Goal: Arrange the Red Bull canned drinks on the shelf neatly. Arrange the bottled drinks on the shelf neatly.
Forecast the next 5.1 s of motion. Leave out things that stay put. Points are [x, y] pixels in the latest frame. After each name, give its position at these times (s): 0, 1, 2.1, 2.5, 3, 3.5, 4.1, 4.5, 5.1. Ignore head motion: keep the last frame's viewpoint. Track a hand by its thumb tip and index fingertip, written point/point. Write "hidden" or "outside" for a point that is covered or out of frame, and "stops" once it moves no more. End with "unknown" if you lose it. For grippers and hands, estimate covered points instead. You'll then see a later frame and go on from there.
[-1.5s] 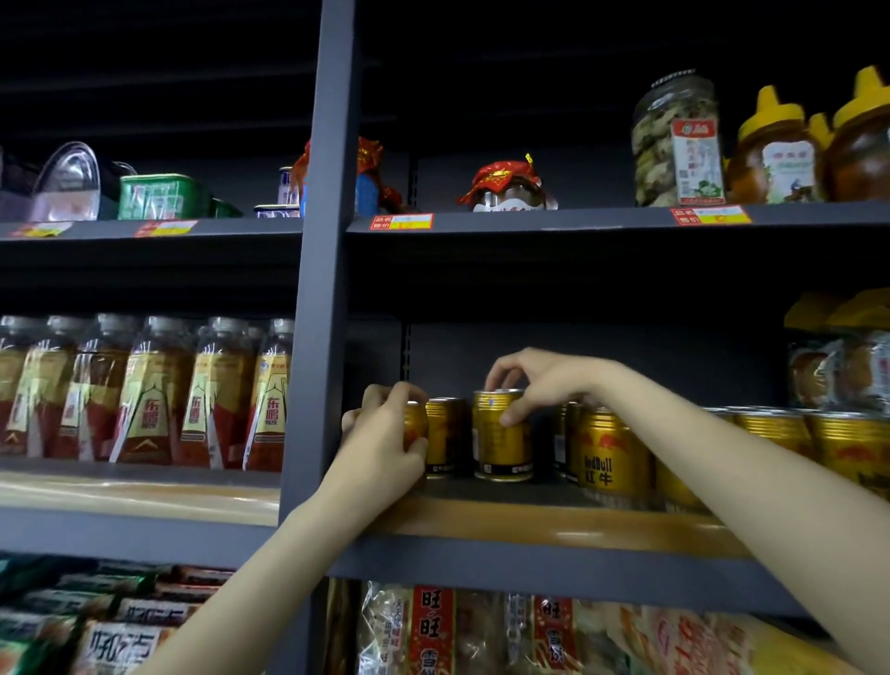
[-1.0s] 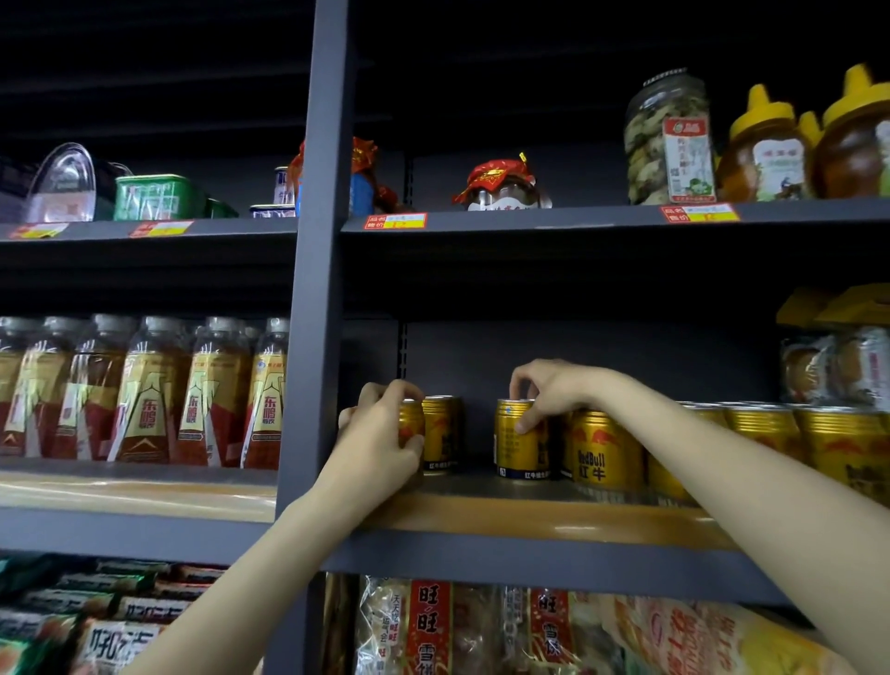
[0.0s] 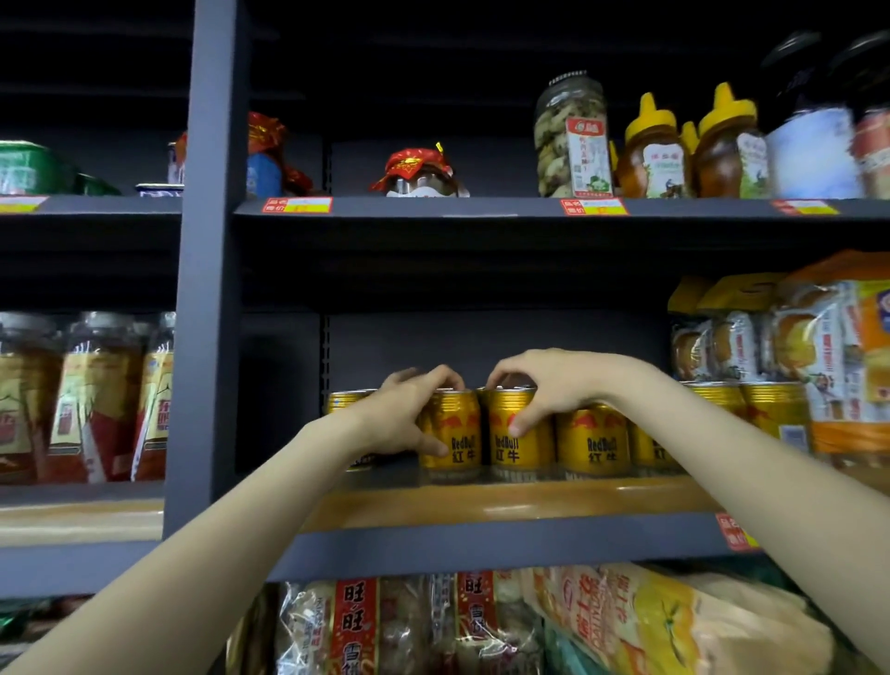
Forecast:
gold Red Bull can: [520, 433] [487, 419] hidden hidden hidden hidden hidden hidden hidden
gold Red Bull can: [352, 425] [348, 426] [333, 439] [330, 442] [359, 436] [462, 439] [466, 436] [428, 449] hidden
gold Red Bull can: hidden [373, 415] [429, 351] [452, 438] [523, 435] [525, 431] [521, 432] [521, 432] hidden
gold and red Dongpeng drink bottle: [157, 399] [157, 399] [157, 399] [157, 399] [157, 399] [157, 399] [157, 399] [157, 399] [101, 398]
left hand: [449, 447]/[462, 389] [358, 408]/[357, 390] [343, 390]/[343, 390] [360, 425]/[342, 392] [380, 429]/[368, 393] [483, 430]/[476, 384] [487, 419]/[466, 375] [275, 425]/[302, 405] outside
right hand: [502, 430]/[481, 383] [388, 392]/[354, 369] [442, 340]/[423, 303] [447, 420]/[436, 395] [453, 399]/[451, 361] [521, 419]/[513, 390] [535, 415]/[528, 374] [426, 405]/[428, 348] outside/[43, 339]

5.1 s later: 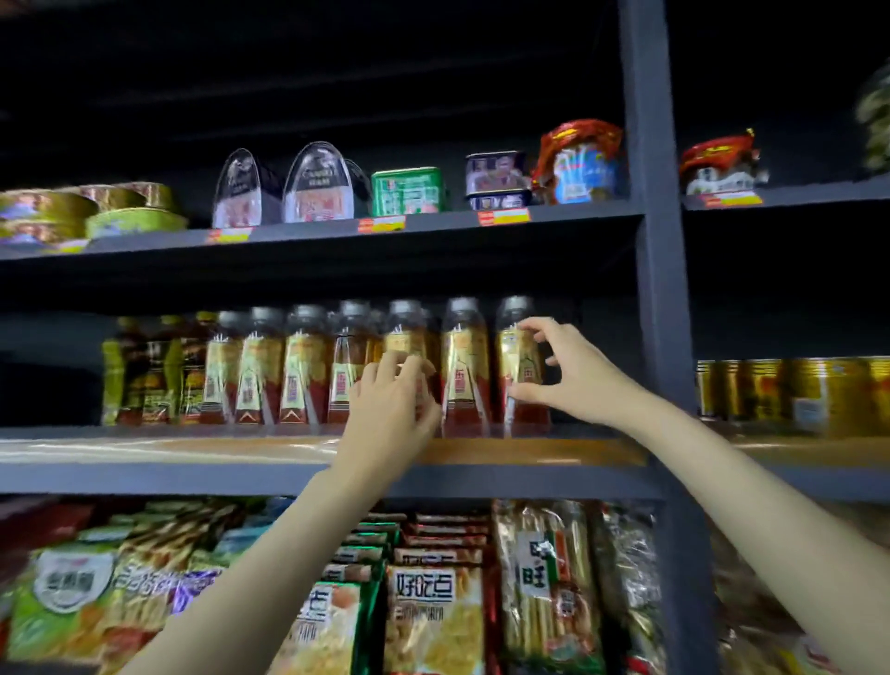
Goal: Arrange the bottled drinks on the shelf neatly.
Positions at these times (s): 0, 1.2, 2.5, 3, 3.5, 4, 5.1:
gold and red Dongpeng drink bottle: [520, 365] [374, 304] [183, 339] [152, 316] [365, 314] [492, 358] [521, 360]
left hand: [431, 396]/[428, 368] [310, 358]/[351, 347] [270, 383]/[224, 280] [305, 391]/[303, 342] [365, 367]/[375, 336] [454, 361]/[453, 306] [458, 385]/[451, 312]
right hand: [503, 386]/[512, 319] [399, 273]/[478, 216] [356, 303]/[388, 331] [340, 375]/[345, 264] [452, 352]/[482, 252] [522, 397]/[571, 318] [556, 401]/[599, 352]

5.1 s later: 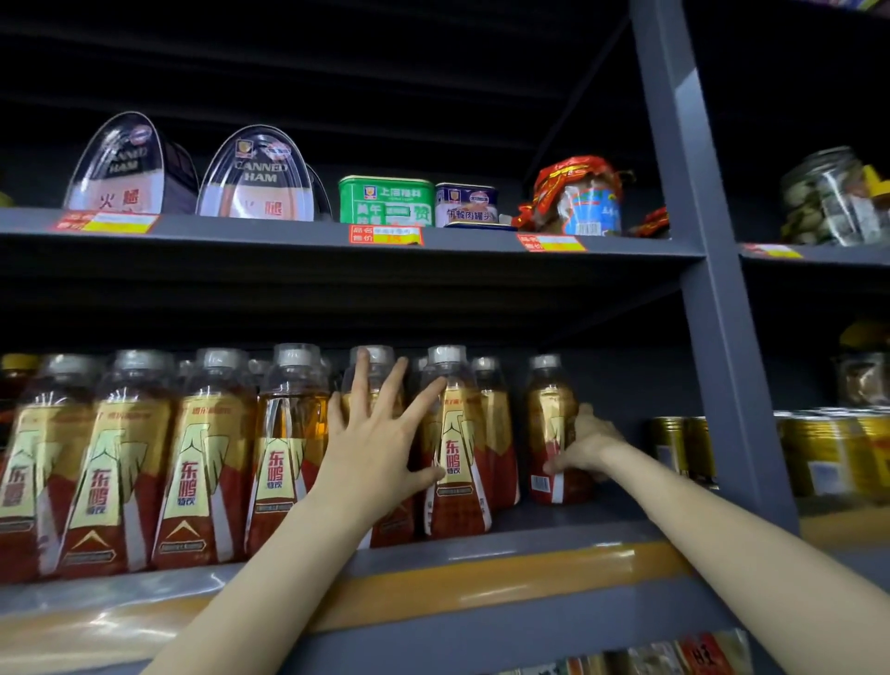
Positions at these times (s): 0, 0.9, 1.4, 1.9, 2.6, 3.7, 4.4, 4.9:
gold and red Dongpeng drink bottle: [494, 431] [493, 430] [581, 424] [551, 359] [468, 374] [409, 394] [566, 407] [584, 431]
left hand: [450, 460]/[443, 362] [450, 462]/[449, 371] [449, 447]/[446, 366] [470, 446]/[449, 402] [407, 455]/[366, 345] [388, 531]/[333, 408] [414, 404]/[402, 327] [443, 443]/[432, 362]
right hand: [544, 470]/[579, 409] [484, 422]/[486, 346] [565, 427]/[599, 307] [599, 357]/[649, 257] [528, 344]/[585, 305] [433, 416]/[498, 294] [526, 407]/[567, 297] [561, 449]/[597, 370]

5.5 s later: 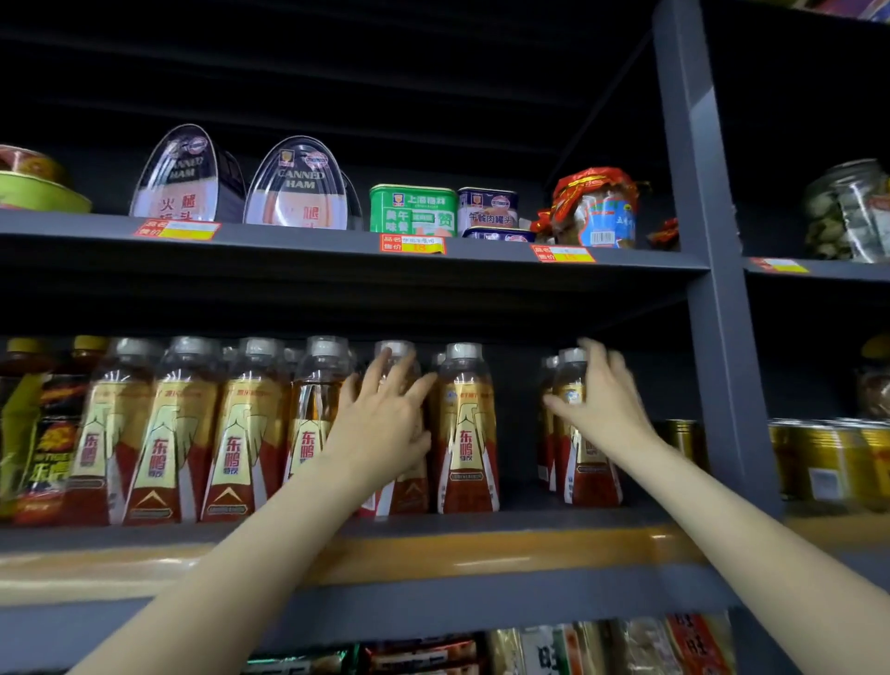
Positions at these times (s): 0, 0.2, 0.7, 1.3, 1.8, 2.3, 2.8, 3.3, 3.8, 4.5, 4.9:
gold and red Dongpeng drink bottle: [467, 429] [467, 429] [514, 421] [453, 396] [424, 431] [507, 406] [524, 413] [470, 346] [523, 397] [598, 425] [604, 425]
left hand: [431, 422]/[434, 356] [412, 438]/[419, 366] [420, 410]/[415, 350] [458, 429]/[400, 345] [439, 492]/[387, 340] [442, 536]/[434, 415] [448, 514]/[432, 411] [466, 488]/[481, 400] [381, 419]/[396, 399] [427, 450]/[427, 389] [421, 442]/[423, 395]
right hand: [542, 396]/[577, 332] [437, 414]/[488, 330] [491, 411]/[547, 369] [518, 355]/[512, 377] [490, 382]/[500, 404] [496, 403]/[535, 351] [494, 469]/[550, 304] [514, 326]/[513, 268] [498, 392]/[555, 312] [567, 438]/[623, 354] [581, 438]/[633, 361]

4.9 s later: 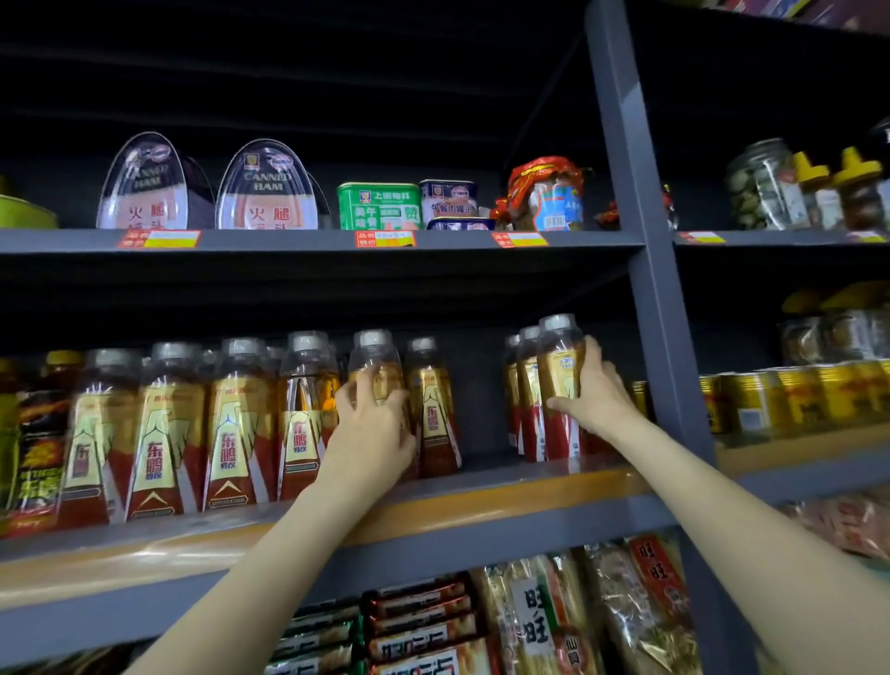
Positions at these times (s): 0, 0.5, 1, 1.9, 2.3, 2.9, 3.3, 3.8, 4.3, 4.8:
gold and red Dongpeng drink bottle: [432, 406] [432, 406] [432, 409] [387, 356] [328, 370] [450, 336] [491, 321] [476, 388] [468, 398] [480, 403]
left hand: [406, 420]/[403, 379] [394, 424]/[393, 366] [393, 429]/[396, 374] [419, 424]/[369, 350] [412, 441]/[343, 304] [413, 474]/[402, 370] [381, 422]/[388, 360] [369, 409]/[371, 357] [378, 419]/[379, 373] [372, 423]/[377, 375]
right hand: [548, 404]/[588, 332] [430, 401]/[447, 336] [420, 404]/[443, 328] [484, 340]/[473, 323] [457, 342]/[433, 355] [443, 366]/[489, 296] [466, 403]/[505, 287] [445, 405]/[495, 337] [463, 431]/[458, 331] [491, 419]/[472, 348]

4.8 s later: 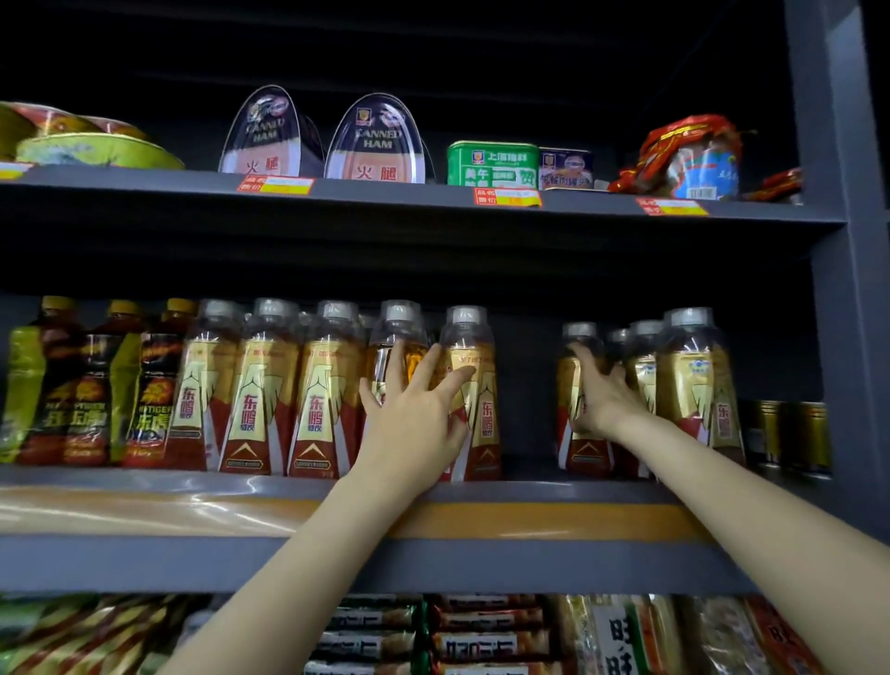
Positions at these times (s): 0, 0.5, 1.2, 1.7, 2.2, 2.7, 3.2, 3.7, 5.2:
gold and red Dongpeng drink bottle: [469, 395] [469, 395] [525, 382] [568, 371] [532, 377] [557, 367] [538, 385] [619, 342] [618, 393]
left hand: [461, 404]/[471, 353] [430, 388]/[430, 339] [387, 399]/[383, 381] [501, 422]/[454, 350] [520, 423]/[459, 285] [526, 434]/[499, 276] [524, 465]/[499, 312] [451, 424]/[472, 373] [453, 397]/[462, 362]
right hand: [587, 419]/[573, 337] [482, 380]/[516, 314] [501, 383]/[587, 309] [567, 325]/[637, 321] [582, 353]/[577, 368] [619, 328]/[587, 357] [594, 350]/[568, 373] [569, 395]/[667, 259] [580, 418]/[639, 302]

